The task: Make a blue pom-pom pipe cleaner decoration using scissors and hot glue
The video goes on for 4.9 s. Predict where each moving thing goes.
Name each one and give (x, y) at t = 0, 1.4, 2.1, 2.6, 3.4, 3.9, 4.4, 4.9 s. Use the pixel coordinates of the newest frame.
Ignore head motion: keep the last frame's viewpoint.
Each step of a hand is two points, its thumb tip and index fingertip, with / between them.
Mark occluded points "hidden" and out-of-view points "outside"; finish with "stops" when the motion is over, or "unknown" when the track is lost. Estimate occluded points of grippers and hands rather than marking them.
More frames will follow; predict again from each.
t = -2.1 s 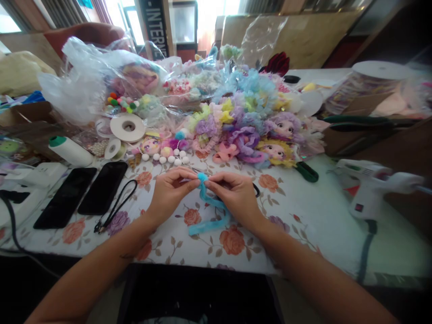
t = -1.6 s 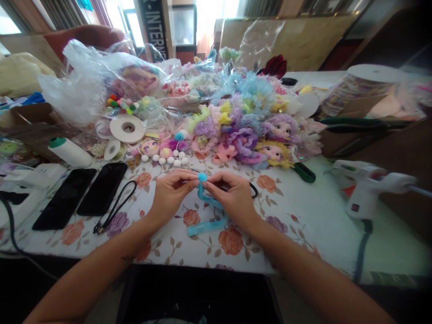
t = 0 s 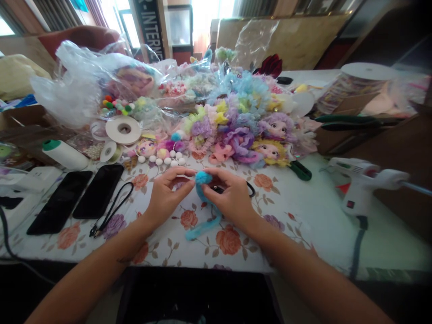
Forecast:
blue pipe cleaner: (217, 214) (216, 216) (216, 214) (218, 213) (215, 211) (193, 215) (196, 207) (201, 205)
left hand: (197, 182)/(196, 175) (196, 182)/(195, 183) (193, 177)/(193, 176) (194, 177)/(194, 178) (196, 176)/(193, 176) (194, 182)/(197, 177) (190, 176)/(189, 166) (197, 181)/(195, 179)

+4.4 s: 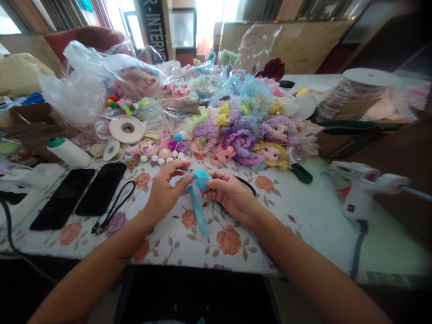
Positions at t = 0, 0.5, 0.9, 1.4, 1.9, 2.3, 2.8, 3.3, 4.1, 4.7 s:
blue fuzzy pom-pom: (201, 179) (200, 174) (200, 177) (200, 175) (201, 175) (203, 177) (202, 176) (207, 172) (201, 173) (219, 164)
blue pipe cleaner: (198, 207) (203, 205) (204, 204) (203, 205) (202, 205) (203, 205) (202, 206) (203, 202) (193, 174) (196, 195)
left hand: (192, 176)/(191, 167) (199, 181)/(197, 179) (200, 183)/(199, 181) (201, 184)/(202, 178) (199, 180)/(196, 171) (201, 186)/(201, 179) (200, 182)/(198, 175) (196, 175)/(200, 172) (201, 182)/(195, 181) (171, 165)/(170, 191)
right hand: (204, 182)/(205, 178) (199, 185)/(204, 178) (198, 185)/(205, 180) (201, 181)/(205, 180) (203, 179)/(202, 172) (202, 181)/(202, 177) (203, 179)/(204, 177) (201, 181)/(203, 176) (204, 185)/(194, 182) (214, 168)/(221, 162)

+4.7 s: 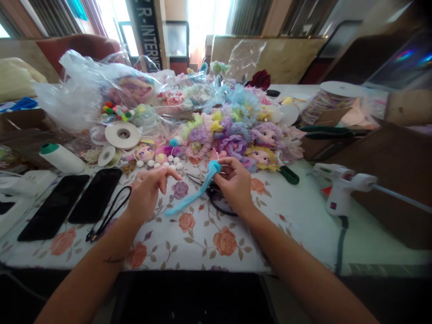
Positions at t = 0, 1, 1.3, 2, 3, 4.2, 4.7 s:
blue fuzzy pom-pom: (214, 167) (197, 181) (197, 181) (196, 181) (173, 163) (178, 166) (177, 167)
blue pipe cleaner: (192, 198) (189, 198) (188, 198) (191, 201) (184, 191) stops
black-handled scissors: (213, 189) (213, 189) (213, 189) (213, 189) (224, 181) (207, 192) (207, 192)
left hand: (168, 169)/(168, 194) (196, 184)/(190, 184) (196, 184)/(190, 185) (195, 186)/(189, 181) (173, 164)/(170, 156) (176, 169)/(172, 154) (177, 170)/(173, 155)
right hand: (209, 171)/(215, 166) (201, 178)/(203, 180) (203, 178)/(203, 182) (203, 175)/(204, 180) (231, 194)/(228, 199) (221, 199)/(220, 218) (219, 205)/(221, 216)

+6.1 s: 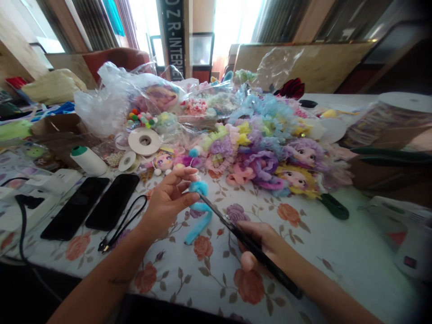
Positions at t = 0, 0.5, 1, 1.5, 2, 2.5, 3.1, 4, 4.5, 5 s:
blue fuzzy pom-pom: (198, 189) (197, 189) (195, 187) (197, 189) (198, 192) (198, 194) (199, 197) (186, 178) (195, 186) (203, 194)
black-handled scissors: (240, 236) (241, 236) (241, 236) (241, 236) (241, 237) (241, 238) (242, 240) (243, 205) (249, 206) (249, 206)
white hot glue gun: (413, 230) (413, 230) (413, 230) (413, 230) (413, 230) (413, 230) (413, 230) (413, 230) (413, 230) outside
left hand: (200, 195)/(195, 172) (199, 196)/(194, 171) (197, 192)/(192, 169) (199, 196)/(195, 171) (200, 199)/(196, 172) (200, 203)/(196, 172) (201, 205)/(198, 172) (185, 175)/(181, 170) (194, 187)/(190, 174) (204, 198)/(198, 176)
right hand: (235, 261)/(250, 249) (240, 258)/(249, 250) (236, 258)/(250, 249) (241, 258)/(248, 250) (231, 260)/(251, 250) (226, 258)/(249, 249) (227, 258)/(253, 252) (250, 209)/(250, 199) outside (392, 226)/(380, 231)

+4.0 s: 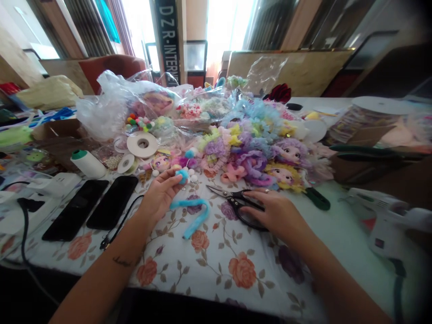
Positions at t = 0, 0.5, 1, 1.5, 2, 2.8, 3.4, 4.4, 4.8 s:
blue fuzzy pom-pom: (182, 176) (191, 183) (198, 190) stops
white hot glue gun: (388, 219) (388, 219) (410, 218) (250, 226) (246, 228) stops
left hand: (181, 174)/(178, 169) (190, 184)/(186, 173) (199, 193)/(194, 174) stops
right hand: (242, 204)/(243, 195) (410, 237)/(413, 245) (362, 212)/(354, 218) (228, 239)/(221, 243) (228, 235)/(222, 249) stops

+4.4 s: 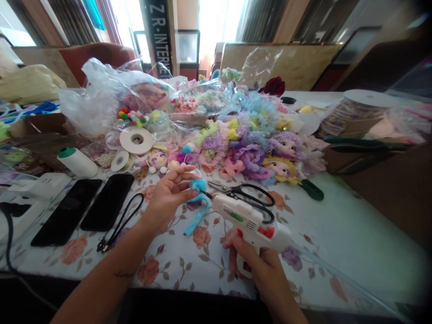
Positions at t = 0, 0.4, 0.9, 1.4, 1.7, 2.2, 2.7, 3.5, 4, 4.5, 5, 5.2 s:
blue fuzzy pom-pom: (198, 185) (199, 187) (189, 177) (192, 180) (197, 185) (204, 192) (208, 198) (207, 198) (205, 200) (207, 199) (204, 200) (204, 201)
white hot glue gun: (248, 221) (249, 222) (256, 222) (342, 205) (379, 198) (377, 201) stops
left hand: (200, 191)/(195, 169) (200, 192)/(195, 169) (190, 180)/(183, 164) (192, 182)/(187, 166) (198, 187)/(193, 169) (204, 193)/(198, 170) (208, 199)/(201, 173) (208, 199)/(204, 176) (208, 201)/(204, 176) (205, 196)/(204, 177) (208, 200)/(205, 178) (206, 201)/(205, 179)
right hand: (231, 231)/(228, 247) (232, 230)/(225, 246) (241, 230)/(227, 230) unknown

